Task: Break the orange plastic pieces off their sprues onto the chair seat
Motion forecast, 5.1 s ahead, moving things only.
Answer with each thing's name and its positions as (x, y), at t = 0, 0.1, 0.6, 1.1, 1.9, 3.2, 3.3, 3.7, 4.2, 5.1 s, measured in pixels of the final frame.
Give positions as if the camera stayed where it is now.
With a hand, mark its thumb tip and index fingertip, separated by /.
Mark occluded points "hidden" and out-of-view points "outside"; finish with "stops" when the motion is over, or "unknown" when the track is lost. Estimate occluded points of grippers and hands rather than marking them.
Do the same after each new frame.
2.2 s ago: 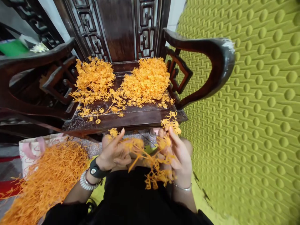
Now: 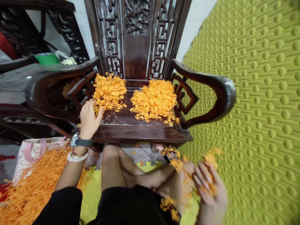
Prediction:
orange plastic branched sprue: (188, 178) (179, 170) (164, 171) (161, 185) (136, 170) (156, 178) (156, 176) (160, 194) (155, 199) (167, 183)
orange plastic branched sprue: (101, 105) (91, 116) stops
left hand: (103, 109)/(98, 100) (117, 123)/(120, 116) (141, 168)/(143, 175) (132, 183)/(128, 190) (123, 158)/(126, 167) (118, 158)/(126, 153) (114, 158)/(128, 146) (153, 192)/(139, 146) (150, 184)/(146, 146) (151, 189)/(158, 173)
right hand: (206, 162)/(210, 174) (191, 154)/(193, 167) (189, 147)/(190, 159) (191, 154)/(196, 170) (154, 157)/(159, 174) (172, 153)/(182, 178) (179, 151)/(186, 178) (192, 159)/(184, 174) (189, 181)/(167, 178) (195, 186)/(181, 181)

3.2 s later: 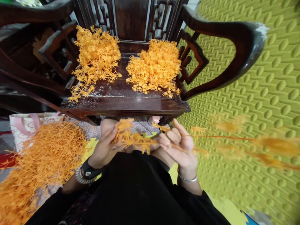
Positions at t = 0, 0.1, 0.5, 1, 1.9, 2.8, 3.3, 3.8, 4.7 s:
orange plastic branched sprue: (157, 141) (158, 139) (161, 154) (156, 157) (167, 145) (148, 169) (140, 141) (141, 138) (146, 147)
left hand: (118, 125)/(126, 120) (113, 123)/(128, 114) (154, 152)/(139, 114) (152, 145)/(148, 112) (152, 150)/(159, 138) unknown
right hand: (175, 119)/(183, 140) (183, 116)/(187, 140) (198, 123)/(188, 136) (189, 143)/(168, 141) (195, 146)/(182, 143) (140, 146)/(133, 135) (138, 138)/(136, 137) (146, 145)/(147, 140) unknown

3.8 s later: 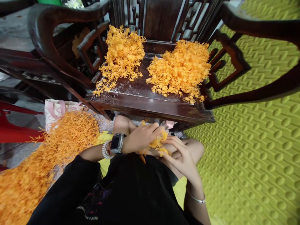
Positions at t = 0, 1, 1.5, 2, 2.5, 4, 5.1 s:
orange plastic branched sprue: (156, 142) (159, 153) (159, 152) (158, 149) (152, 139) (145, 144) (151, 154)
handful of small orange plastic pieces: hidden hidden (204, 107) (198, 69) hidden hidden hidden
left hand: (158, 142)/(162, 128) (153, 150)/(158, 144) (152, 145)/(157, 144) (147, 140)/(155, 139) (147, 133)/(152, 130) (150, 135)/(155, 144) (167, 149)/(158, 168)

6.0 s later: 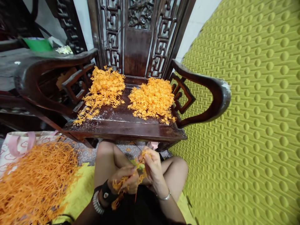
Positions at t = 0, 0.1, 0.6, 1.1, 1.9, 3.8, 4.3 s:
orange plastic branched sprue: (126, 183) (124, 183) (96, 168) (104, 166) (125, 162) hidden hidden
handful of small orange plastic pieces: (146, 153) (145, 152) (158, 119) (159, 114) hidden hidden hidden
right hand: (145, 155)/(139, 162) (141, 150)/(137, 157) (157, 117)/(157, 123) (154, 115)/(159, 111) (135, 152)/(136, 157) unknown

